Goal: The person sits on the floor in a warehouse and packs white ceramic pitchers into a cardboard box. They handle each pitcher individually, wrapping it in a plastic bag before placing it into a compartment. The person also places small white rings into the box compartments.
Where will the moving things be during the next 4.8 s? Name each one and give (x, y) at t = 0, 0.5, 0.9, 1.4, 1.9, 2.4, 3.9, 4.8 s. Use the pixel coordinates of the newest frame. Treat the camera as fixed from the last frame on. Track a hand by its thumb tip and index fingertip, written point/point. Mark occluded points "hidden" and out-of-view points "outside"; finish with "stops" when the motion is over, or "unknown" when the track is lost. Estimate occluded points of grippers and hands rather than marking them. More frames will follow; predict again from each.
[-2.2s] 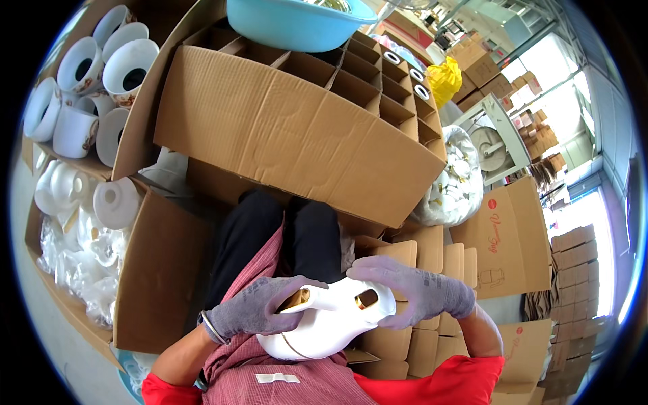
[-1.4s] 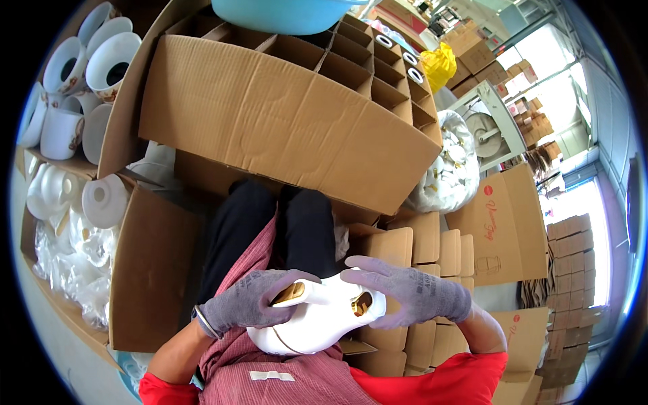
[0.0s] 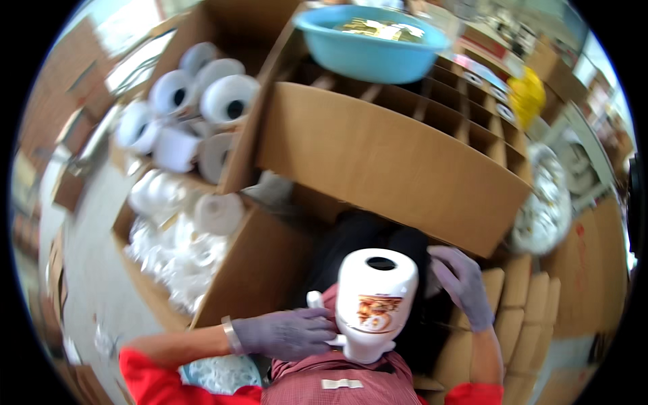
white lidded pitcher with gold trim: (373, 302) (360, 297) (360, 297) (360, 297) (360, 297) (376, 305) (467, 277) (455, 302)
clear plastic bag: hidden (404, 259) (442, 241) (455, 183) (425, 193) (382, 255) (451, 270) (458, 304)
left hand: (312, 349)/(327, 344) (408, 212)/(412, 199) (403, 192)/(404, 189) (415, 208)/(419, 185) (395, 176)/(397, 189) (313, 298)/(317, 295) (417, 236)/(424, 212) (460, 275)/(463, 267)
right hand: (438, 266)/(435, 252) (414, 257)/(423, 243) (468, 225)/(463, 228) (497, 140)/(486, 135) (441, 213)/(460, 191) (412, 271)/(434, 251) (474, 281)/(488, 258) (456, 302)/(459, 293)

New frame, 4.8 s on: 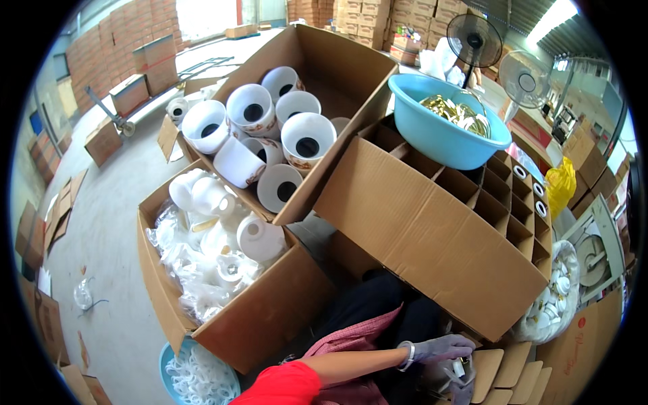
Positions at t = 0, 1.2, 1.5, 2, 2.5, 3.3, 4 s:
white lidded pitcher with gold trim: (456, 375) (449, 364) stops
clear plastic bag: (453, 379) (448, 357) stops
white pitcher top with spout and handle: (260, 239) (379, 343) (372, 360) (396, 351) (370, 373) (366, 383) (361, 397)
thin gold ring: hidden hidden hidden (470, 95) (392, 367) (381, 379) (374, 396)
left hand: (467, 352)/(470, 347) (405, 306)/(416, 307) (397, 364)/(399, 371) (388, 339)/(408, 337) (356, 351)/(369, 328) (347, 371)/(356, 356) (355, 378)/(364, 366)
right hand: (451, 377)/(456, 369) (444, 363)/(430, 312) (501, 182)/(500, 170) (493, 101)/(493, 101) (429, 351)/(431, 350) (415, 375)/(420, 358) (408, 393)/(402, 376)

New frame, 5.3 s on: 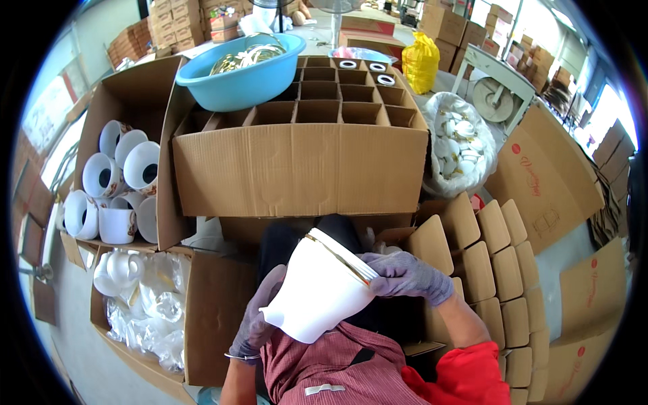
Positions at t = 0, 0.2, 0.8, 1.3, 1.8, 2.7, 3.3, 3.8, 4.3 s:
white pitcher top with spout and handle: (318, 287) (312, 287) (307, 248) (306, 245) (285, 208) (274, 223) (283, 273) stops
thin gold ring: (338, 259) (317, 252) (305, 227) (307, 248) (306, 186) (290, 245) (282, 273) (318, 282) (318, 279)
silvery glass liner with white neck ring: (386, 80) (386, 80) (386, 80) (386, 80) (386, 80) (394, 66) (365, 300) (353, 305) (347, 305)
left hand: (259, 308)/(280, 268) (257, 308)/(266, 239) (308, 272)/(273, 229) (313, 276)/(288, 239) (298, 260)/(241, 220) (280, 238)/(246, 210) (249, 278)/(238, 259) (236, 274)/(249, 259) (227, 268)/(250, 254)
right hand: (365, 287)/(348, 280) (354, 265)/(335, 267) (311, 254)/(338, 216) (311, 259)/(323, 221) (317, 189)/(314, 184) (402, 55)/(411, 43) (371, 299)/(353, 276) (354, 323)/(361, 262) (344, 310)/(342, 279)

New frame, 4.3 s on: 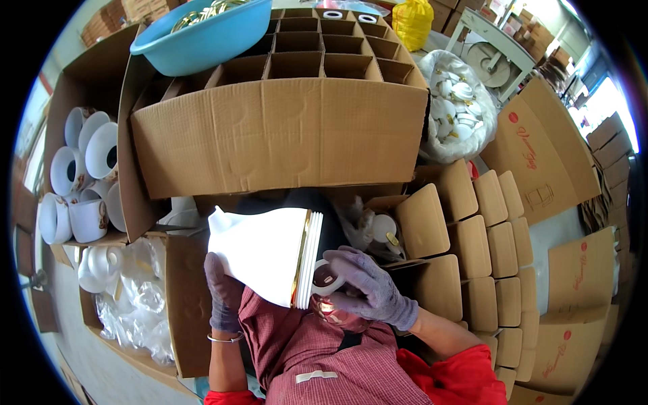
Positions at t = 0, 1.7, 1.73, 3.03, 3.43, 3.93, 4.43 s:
white pitcher top with spout and handle: (267, 255) (346, 250) (346, 249) hidden hidden (219, 256) (256, 259)
thin gold ring: (302, 258) hidden hidden hidden hidden (237, 254) (294, 253)
silvery glass liner with white neck ring: (335, 296) (340, 245) (340, 243) hidden hidden (273, 237) hidden
white pitcher base with brown print: (103, 152) (103, 152) (103, 152) (105, 146) (224, 199) (343, 257) (341, 252)
left hand: (199, 256)/(224, 234) (355, 307)/(296, 200) (354, 306)/(294, 199) (151, 295)/(165, 264) (165, 307)/(179, 273) (209, 291)/(230, 273) (243, 285)/(245, 267)
right hand: (332, 302)/(328, 269) (355, 246)/(343, 220) (354, 245)/(342, 220) (126, 158)/(125, 150) (281, 211)/(278, 188) (346, 254)/(359, 204) (345, 252)/(359, 206)

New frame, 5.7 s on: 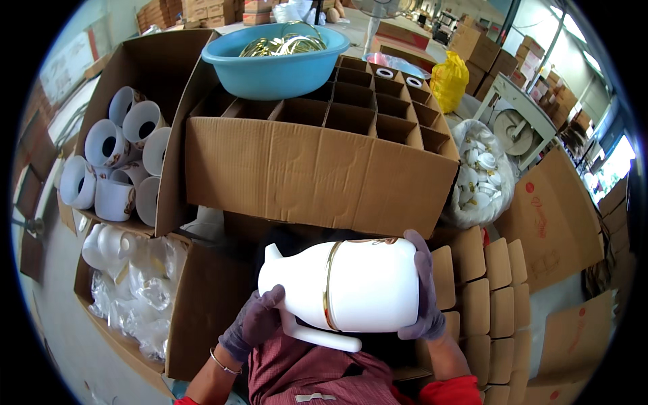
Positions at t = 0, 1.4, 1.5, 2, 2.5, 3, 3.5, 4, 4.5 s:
white pitcher top with spout and handle: (298, 285) (314, 272) (298, 267) (284, 258) (239, 263) (238, 260) (342, 275) (345, 295) (348, 317)
thin gold ring: (328, 286) (366, 276) (336, 272) (321, 261) (297, 262) (274, 262) (292, 293) (311, 324) (332, 354)
white pitcher base with brown print: (375, 285) (401, 280) (382, 278) (375, 265) (317, 253) (331, 274) (331, 303) (330, 330) (330, 356)
left hand: (276, 289)/(296, 286) (286, 300)/(280, 271) (278, 274)/(288, 270) (261, 270)/(267, 270) (215, 261)/(244, 243) (213, 282)/(235, 252) (295, 298)/(302, 270) (283, 284)/(277, 271) (321, 312)/(327, 291)
right hand: (400, 340)/(417, 248) (410, 236)/(378, 235) (413, 243)/(387, 231) (404, 255)/(386, 222) (352, 255)/(356, 231) (355, 277)/(357, 273) (461, 196)/(462, 196) (463, 202)/(459, 204) (397, 301)/(386, 277)

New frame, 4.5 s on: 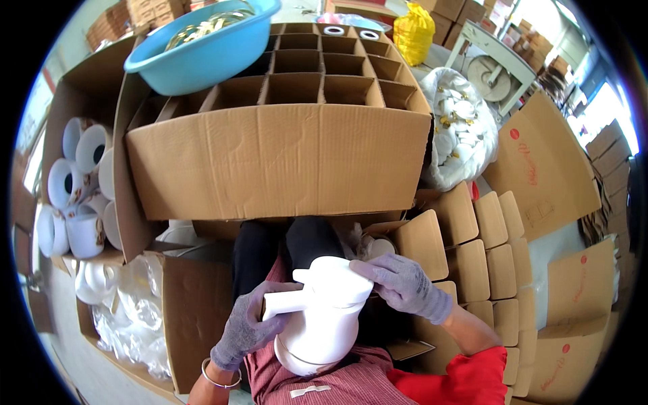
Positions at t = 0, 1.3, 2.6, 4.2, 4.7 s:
white pitcher top with spout and handle: (319, 319) (317, 332) (301, 356) stops
thin gold ring: (308, 360) (292, 365) (301, 347) stops
white pitcher base with brown print: (306, 364) (285, 369) (296, 309) stops
white lid with gold tab: (337, 278) (349, 299) hidden hidden hidden
clear plastic bag: hidden hidden (381, 236) (283, 223) (313, 249)
left hand: (291, 315)/(295, 289) (293, 333)/(299, 306) (296, 265)/(302, 249) (217, 237)/(225, 221) (238, 302)/(250, 297)
right hand: (376, 287)/(357, 265) (369, 269)/(361, 237) (414, 233)/(412, 239) (318, 223)/(326, 203) (338, 260)/(344, 255)

